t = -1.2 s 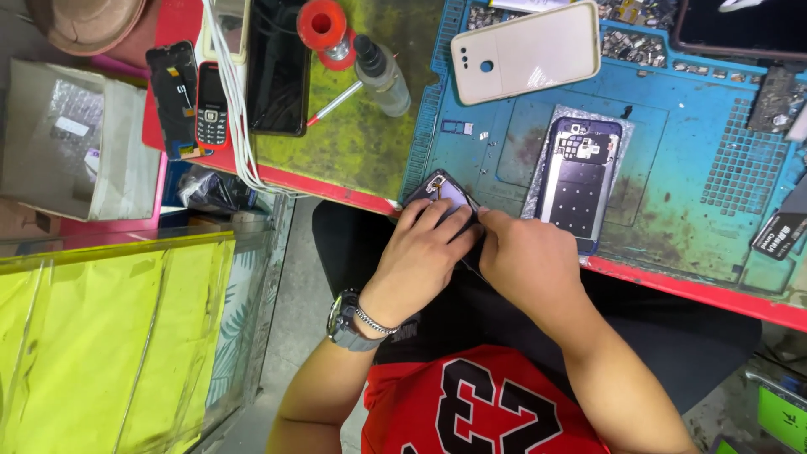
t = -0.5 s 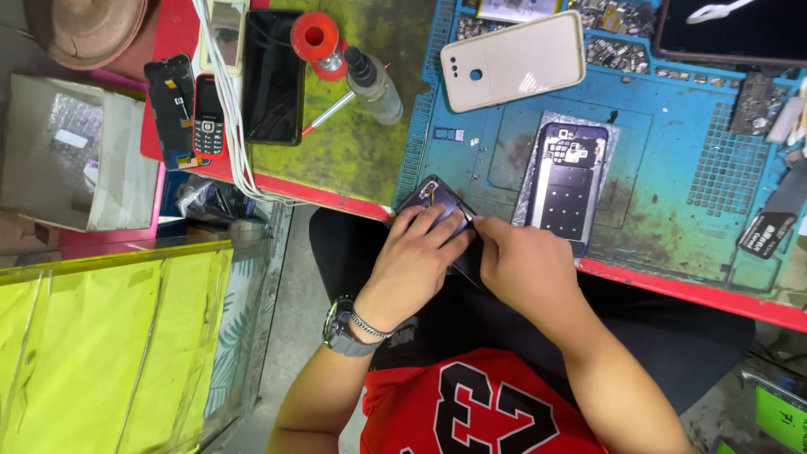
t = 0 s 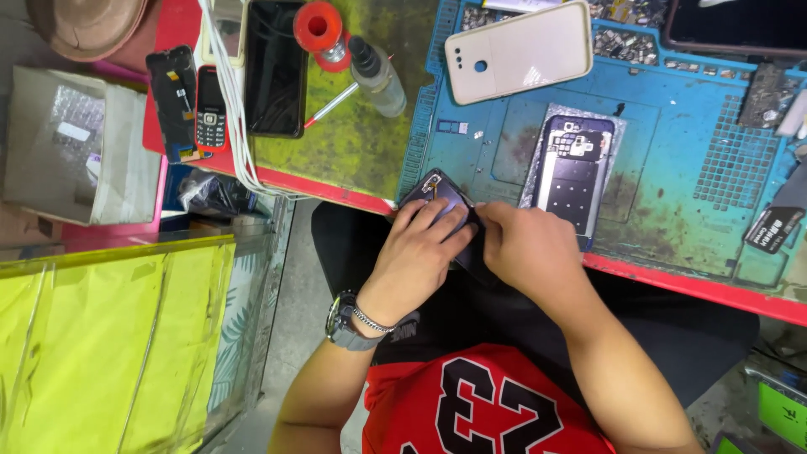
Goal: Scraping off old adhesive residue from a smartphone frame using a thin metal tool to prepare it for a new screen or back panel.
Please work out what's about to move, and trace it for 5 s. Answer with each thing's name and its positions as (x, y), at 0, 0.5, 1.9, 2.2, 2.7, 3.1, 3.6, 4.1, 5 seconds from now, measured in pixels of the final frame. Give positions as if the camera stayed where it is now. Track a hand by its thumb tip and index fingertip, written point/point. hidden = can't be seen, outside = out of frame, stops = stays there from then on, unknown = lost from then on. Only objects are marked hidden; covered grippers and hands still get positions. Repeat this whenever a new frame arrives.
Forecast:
right hand: (491, 221)/(484, 222) (477, 213)/(465, 204) (481, 226)/(466, 204) (480, 218)/(466, 201) (492, 236)/(479, 222) (486, 235)/(473, 218) (478, 234)/(466, 212) (485, 235)/(471, 216) (489, 224)/(477, 218)

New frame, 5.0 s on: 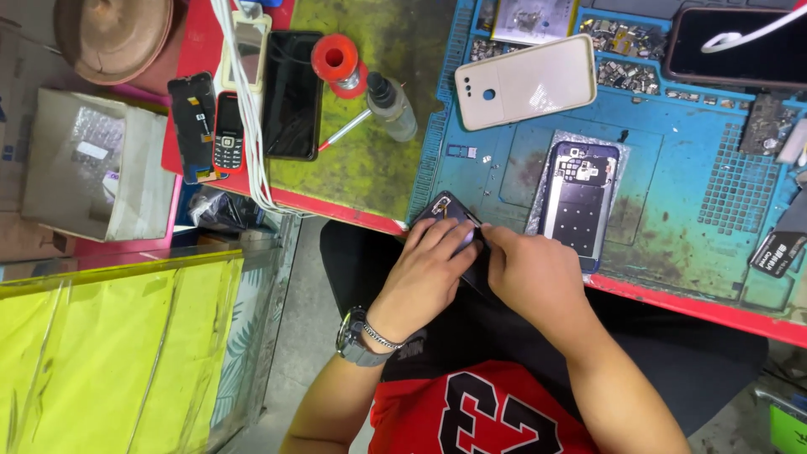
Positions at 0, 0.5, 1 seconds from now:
thin metal scraping tool: (477, 222) (465, 211) (467, 211)
right hand: (499, 247)/(486, 240) (485, 242)/(469, 215) (488, 237)/(472, 219)

